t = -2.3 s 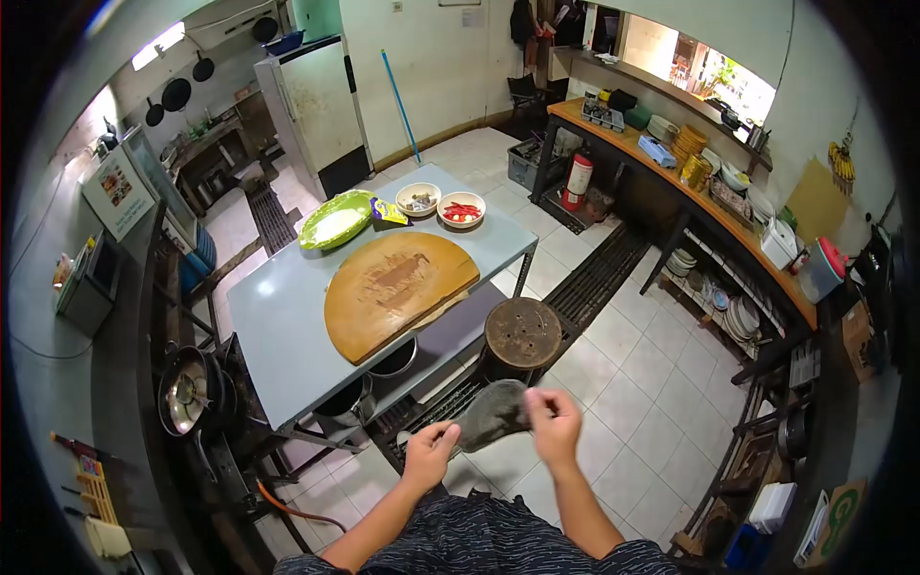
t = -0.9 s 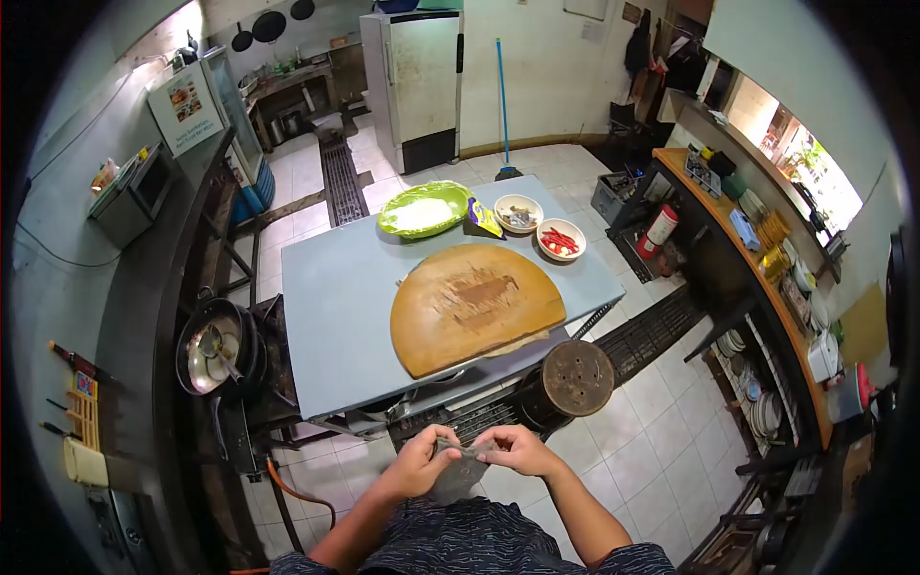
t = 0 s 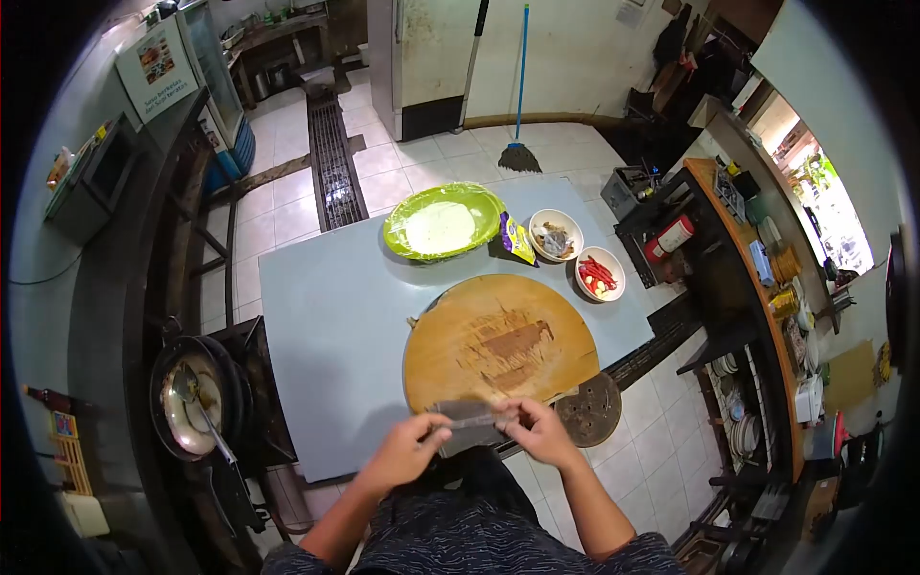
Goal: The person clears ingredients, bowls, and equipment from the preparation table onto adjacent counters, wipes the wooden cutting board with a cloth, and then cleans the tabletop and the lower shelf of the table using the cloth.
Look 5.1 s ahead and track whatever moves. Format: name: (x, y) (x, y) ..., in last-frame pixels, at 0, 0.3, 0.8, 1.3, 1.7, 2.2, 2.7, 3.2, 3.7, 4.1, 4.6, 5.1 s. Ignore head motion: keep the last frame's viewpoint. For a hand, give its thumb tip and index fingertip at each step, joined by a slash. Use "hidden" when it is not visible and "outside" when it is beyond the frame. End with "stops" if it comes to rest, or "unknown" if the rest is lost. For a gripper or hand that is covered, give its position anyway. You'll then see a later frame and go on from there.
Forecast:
dark gray cloth: (469, 424) (461, 354) (459, 375) (452, 363) (492, 315) (425, 335) (482, 296) (580, 340) (444, 408) (460, 310) (426, 387) (441, 398)
left hand: (444, 435)/(447, 429) (431, 341)/(432, 329) (446, 420)/(445, 414) (440, 416)/(435, 397) (444, 431)/(438, 410) (442, 431)/(437, 410) (439, 429)/(435, 408) (426, 433)/(423, 415) (415, 426)/(407, 409) (390, 440)/(390, 426) (396, 435)/(398, 423) (430, 429)/(431, 410)
right hand: (505, 427)/(500, 415) (502, 333)/(493, 321) (498, 400)/(490, 395) (445, 380)/(450, 350) (484, 322)/(488, 295) (415, 355)/(404, 330) (470, 300)/(474, 282) (575, 346)/(587, 324) (437, 431)/(444, 402) (455, 323)/(457, 303) (407, 415)/(398, 388) (435, 425)/(432, 398)

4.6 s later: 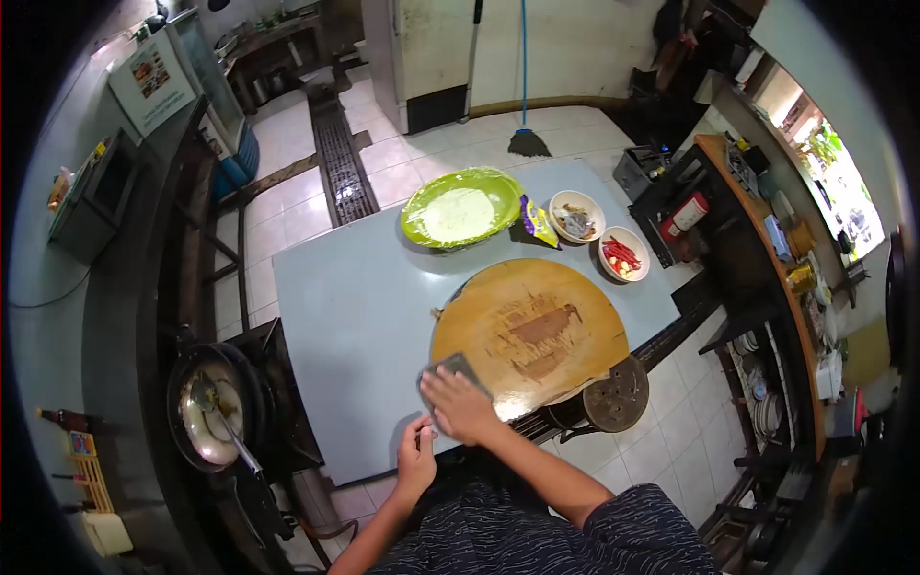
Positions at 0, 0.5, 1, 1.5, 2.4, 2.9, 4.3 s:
dark gray cloth: (454, 379) (471, 390) (470, 405) (464, 399) (453, 389) (453, 389) hidden
white bowl of shrimp: (576, 217) (576, 217) (576, 217) (576, 217) (633, 318) (637, 463) hidden
white bowl of red chilies and garlic: (622, 254) (622, 254) (622, 254) (634, 260) (680, 374) (685, 503) outside
left hand: (427, 431)/(428, 419) (463, 423)/(463, 403) (482, 409)/(479, 389) (587, 272)/(570, 264) (604, 342)/(606, 335) (607, 472)/(612, 451) outside
right hand: (437, 409)/(427, 382) (468, 418)/(463, 390) (615, 317)/(627, 309) (642, 285)/(640, 282) (678, 407)/(680, 399) (669, 530)/(674, 523) outside

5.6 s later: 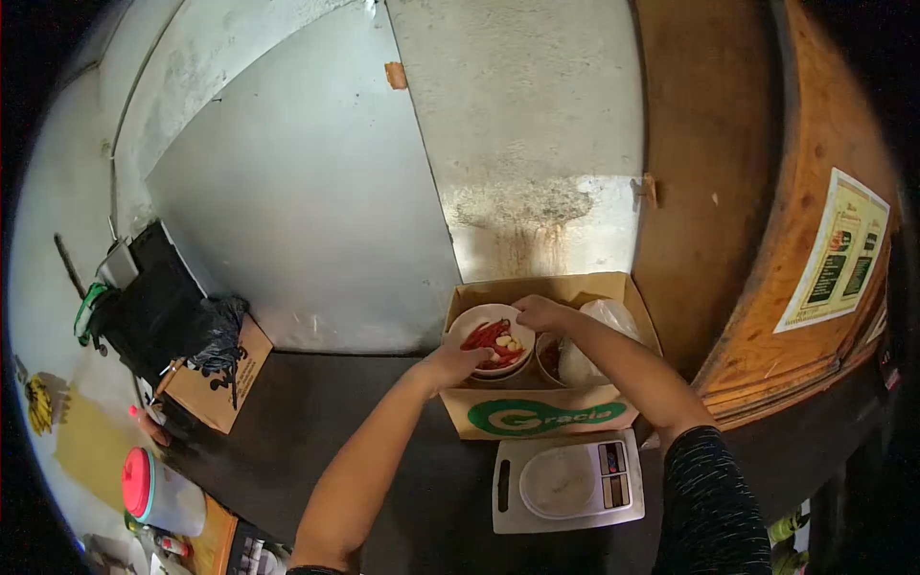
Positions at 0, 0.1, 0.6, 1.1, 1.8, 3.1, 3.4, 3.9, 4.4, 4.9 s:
white bowl of red chilies and garlic: (490, 341) (493, 348) (499, 364) (438, 380) hidden hidden hidden hidden hidden hidden
round red plastic lid: (137, 482) (137, 482) (137, 482) (137, 482) (137, 482) (113, 484) (191, 532) (350, 442) (502, 325) (515, 340)
left hand: (492, 355)/(491, 343) (490, 351)/(486, 339) (504, 376)/(497, 364) (383, 500)/(372, 475) outside outside outside outside/(316, 571) (423, 559)/(405, 541) (443, 562)/(425, 545)
right hand: (520, 321)/(514, 325) (518, 325)/(512, 329) (516, 343)/(505, 332) (429, 336)/(421, 324) outside (120, 474)/(117, 469) (194, 521)/(192, 515) (339, 426)/(337, 403) (487, 311)/(497, 296) (493, 336)/(508, 315)

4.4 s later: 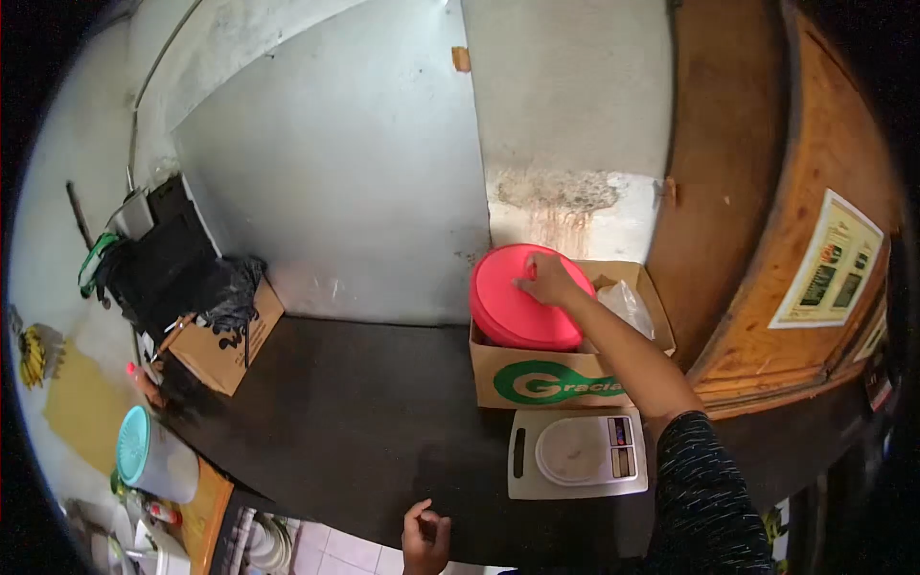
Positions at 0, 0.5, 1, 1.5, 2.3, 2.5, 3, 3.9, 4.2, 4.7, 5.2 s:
round red plastic lid: (530, 298) (541, 313) (536, 324) (510, 435) hidden hidden hidden hidden hidden hidden hidden
left hand: (445, 521)/(428, 502) (464, 525)/(446, 507) (474, 544)/(456, 528) outside unknown
right hand: (517, 284)/(527, 271) (521, 308)/(533, 291) (526, 323)/(537, 299) outside unknown

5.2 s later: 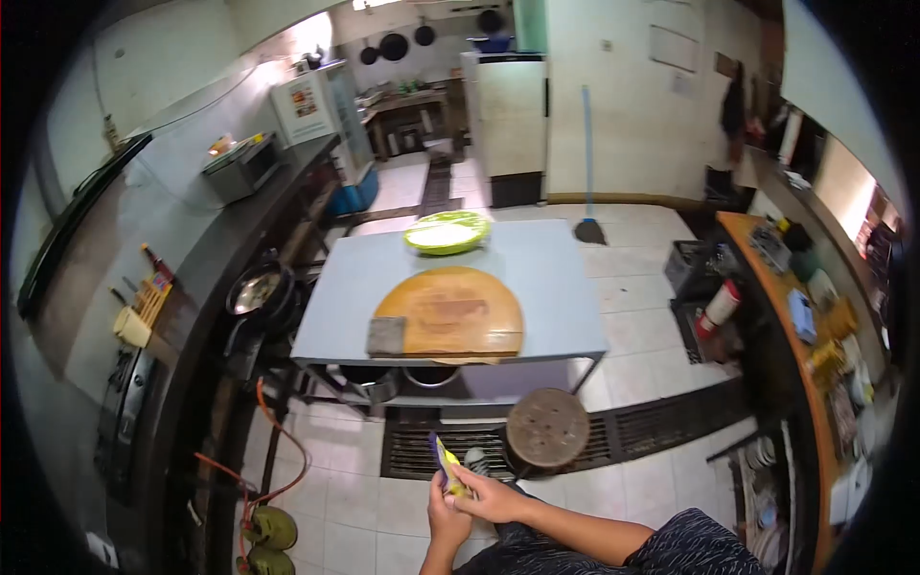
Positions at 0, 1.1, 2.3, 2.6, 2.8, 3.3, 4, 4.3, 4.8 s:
yellow and purple packet: (447, 467) (818, 478) (861, 389) (869, 376) (869, 376) hidden hidden hidden hidden
left hand: (473, 493)/(451, 471) (810, 483)/(812, 475) (815, 416)/(811, 407) (798, 398)/(792, 390) (779, 368)/(771, 359) (722, 305)/(719, 305) (622, 245)/(614, 243) (546, 232)/(532, 241) (479, 245)/(474, 263)
right hand: (457, 499)/(453, 468) (819, 496)/(817, 494) (859, 392)/(863, 397) (855, 361)/(868, 355) (823, 331)/(827, 317) (730, 304)/(724, 301) (644, 208)/(639, 211) (598, 189)/(593, 193) (533, 160)/(530, 164)

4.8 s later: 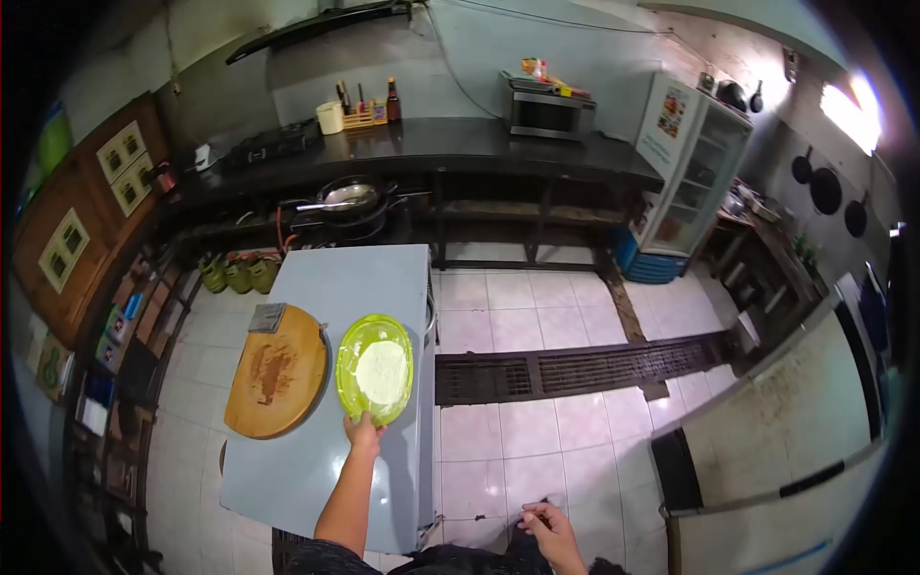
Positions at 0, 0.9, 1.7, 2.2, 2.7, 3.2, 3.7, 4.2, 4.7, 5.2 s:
green plastic-wrapped bowl of flour: (375, 369) (578, 282) (625, 157) (596, 88) (577, 85) (575, 85) (575, 85) (575, 85) (575, 85) hidden
beige cloth: hidden (616, 136) (616, 136) (616, 136) (616, 136) (613, 134) (607, 130) (599, 178) (579, 234) (459, 241)
left hand: (367, 414)/(352, 409) (573, 329)/(554, 325) (616, 163)/(607, 154) (600, 102)/(594, 87) (583, 94)/(582, 83) (604, 111)/(600, 104) (605, 139)/(599, 134) (600, 167)/(587, 167) (585, 231)/(574, 237) (546, 298)/(536, 306)
right hand: (527, 518)/(524, 510) (604, 311)/(606, 293) (644, 173)/(643, 165) (614, 95)/(611, 93) (593, 85)/(590, 88) (607, 131)/(610, 129) (613, 127)/(613, 125) (600, 161)/(592, 165) (579, 218)/(571, 224) (473, 236)/(462, 236)

